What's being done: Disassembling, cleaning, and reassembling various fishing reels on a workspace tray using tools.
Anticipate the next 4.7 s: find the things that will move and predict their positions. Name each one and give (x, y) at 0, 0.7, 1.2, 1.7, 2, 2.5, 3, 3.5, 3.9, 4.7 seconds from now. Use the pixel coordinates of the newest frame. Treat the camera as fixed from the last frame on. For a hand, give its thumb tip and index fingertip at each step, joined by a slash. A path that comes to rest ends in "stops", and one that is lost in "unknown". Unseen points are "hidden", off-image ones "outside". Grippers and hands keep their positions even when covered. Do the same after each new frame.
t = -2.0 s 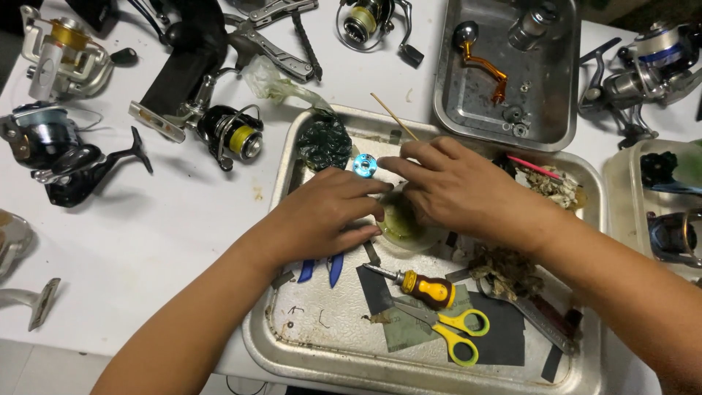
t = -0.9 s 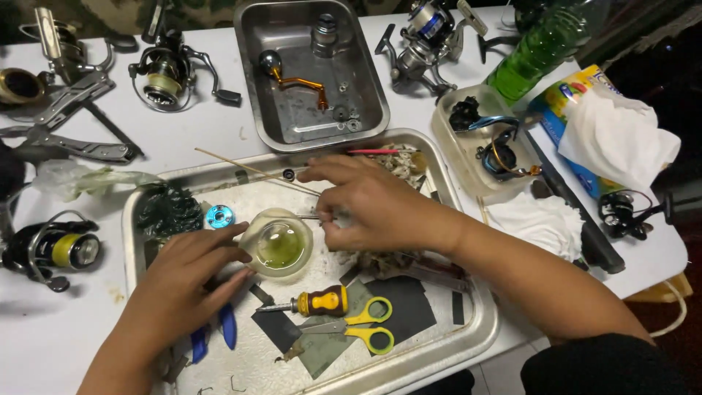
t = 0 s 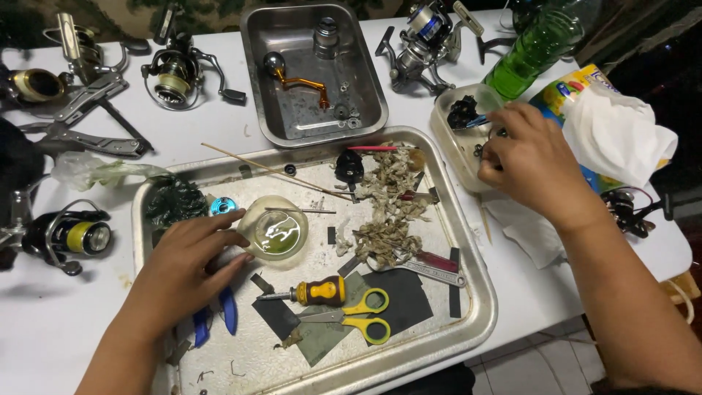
right hand: (488, 161)/(496, 162) (306, 231)/(307, 220) (256, 243)/(276, 245) (255, 241)/(273, 239) (268, 238)/(275, 234) (261, 236)/(276, 232) (261, 214)/(281, 214) (255, 215)/(280, 214) (248, 210)/(264, 208) (281, 218)/(298, 215)

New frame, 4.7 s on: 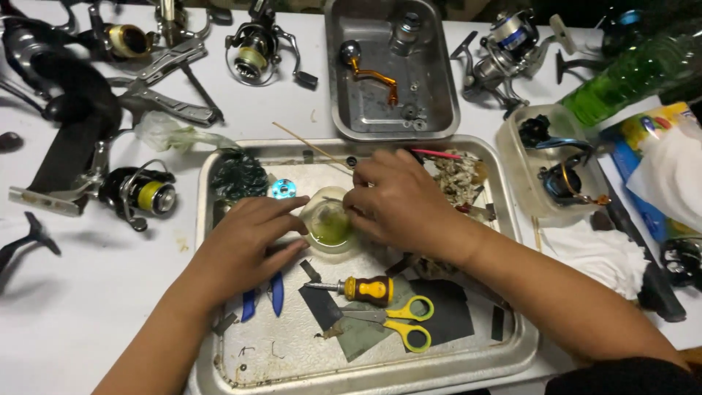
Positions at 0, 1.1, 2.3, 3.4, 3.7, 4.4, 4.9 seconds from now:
blue metal reel cap: (283, 190) (283, 190) (283, 190) (282, 191) (313, 148) (358, 125) (363, 160)
left hand: (305, 243)/(305, 234) (310, 252)/(311, 230) (232, 189)/(238, 177) (280, 206)/(296, 185) (306, 162)/(315, 133) (345, 134)/(359, 112) (352, 169)/(364, 147)
right hand: (347, 210)/(364, 210) (475, 165)/(462, 152) (460, 221)/(454, 216) (474, 240)/(460, 233) (484, 242)/(464, 232) (467, 242)/(464, 234) (482, 232)/(479, 226)

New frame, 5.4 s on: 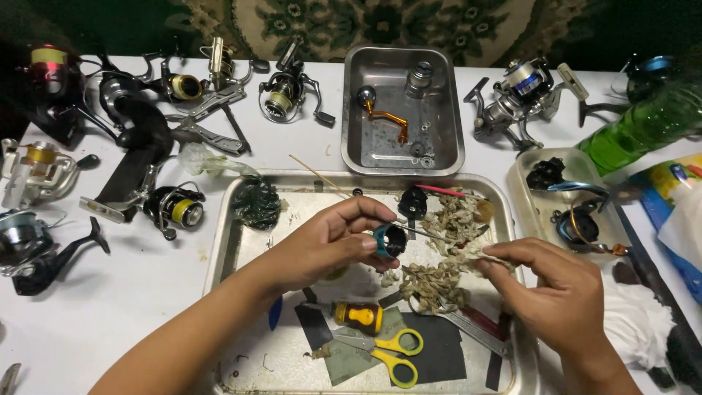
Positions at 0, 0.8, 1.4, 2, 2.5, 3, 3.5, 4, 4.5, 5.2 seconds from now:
blue metal reel cap: (391, 240) (411, 261) (416, 282) (306, 198) (301, 194) (298, 191) (294, 187) (295, 190) stops
small soiled tissue wad: (472, 255) (418, 278) (441, 278) hidden hidden hidden hidden hidden hidden hidden
small metal bearing: (418, 149) (418, 149) (418, 149) (418, 149) (439, 124) (564, 172) hidden hidden hidden hidden
left hand: (377, 244)/(391, 227) (404, 278)/(410, 250) (399, 299)/(410, 293) (311, 209)/(316, 187) (299, 208)/(304, 185) (291, 200)/(295, 184) (288, 194)/(288, 178) (289, 200)/(293, 184) (291, 199)/(295, 183) (292, 207)/(295, 186)
right hand: (479, 263)/(484, 257) (423, 277)/(412, 266) (456, 273)/(435, 270) (441, 164)/(439, 152) (439, 132)/(432, 128) (572, 175)/(561, 168) (560, 198)/(549, 203) (559, 181)/(559, 188) (444, 118)/(437, 116) (433, 126)/(438, 126)

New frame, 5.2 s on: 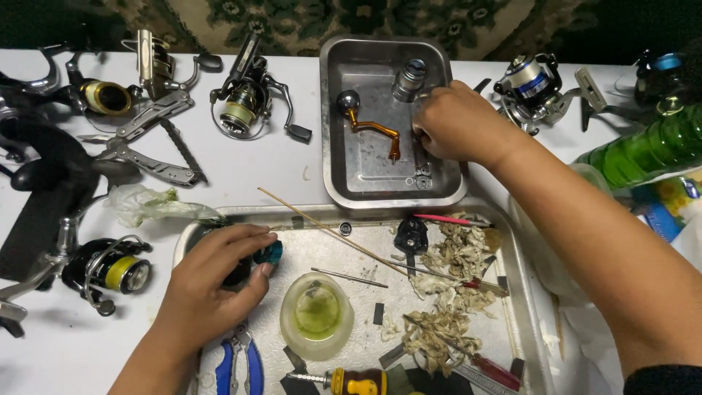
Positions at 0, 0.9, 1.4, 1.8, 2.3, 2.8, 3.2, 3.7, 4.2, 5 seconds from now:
small metal bearing: (423, 182) hidden hidden (418, 176) (432, 156) (585, 227) hidden hidden hidden hidden
right hand: (428, 136)/(432, 135) (424, 177)/(418, 159) (431, 175)/(424, 180) (432, 179)/(430, 184) (443, 164)/(435, 163) (599, 234)/(593, 231) (578, 240)/(580, 245) (566, 239)/(555, 238) (449, 151)/(418, 149) (435, 148)/(420, 142)

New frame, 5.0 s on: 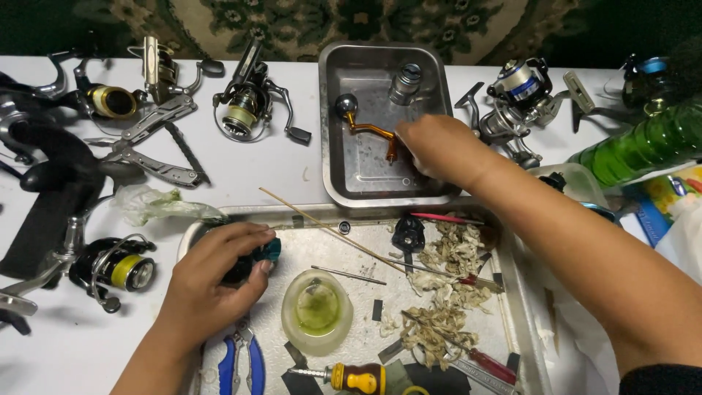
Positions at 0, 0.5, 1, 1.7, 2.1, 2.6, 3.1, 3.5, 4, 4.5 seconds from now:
right hand: (429, 149)/(414, 144) (520, 165)/(515, 144) (578, 208)/(572, 191) (435, 160)/(403, 157) (428, 175)/(415, 184) (400, 190)/(407, 197) (390, 202)/(415, 200) (391, 186)/(415, 198) (371, 134)/(411, 155) (387, 126)/(389, 163)

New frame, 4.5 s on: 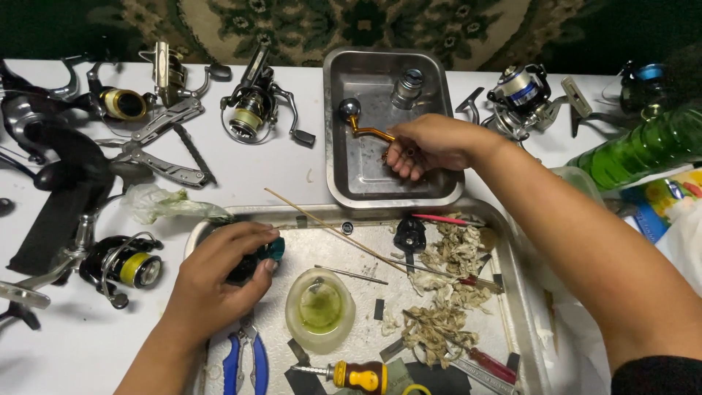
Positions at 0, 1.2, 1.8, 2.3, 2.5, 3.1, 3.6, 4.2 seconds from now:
right hand: (388, 127)/(390, 163) (556, 181)/(538, 200) (555, 189)/(531, 204) (548, 187)/(529, 205) (546, 187)/(528, 201) (532, 195)/(538, 209) (426, 172)/(423, 183) (436, 180)/(422, 196)

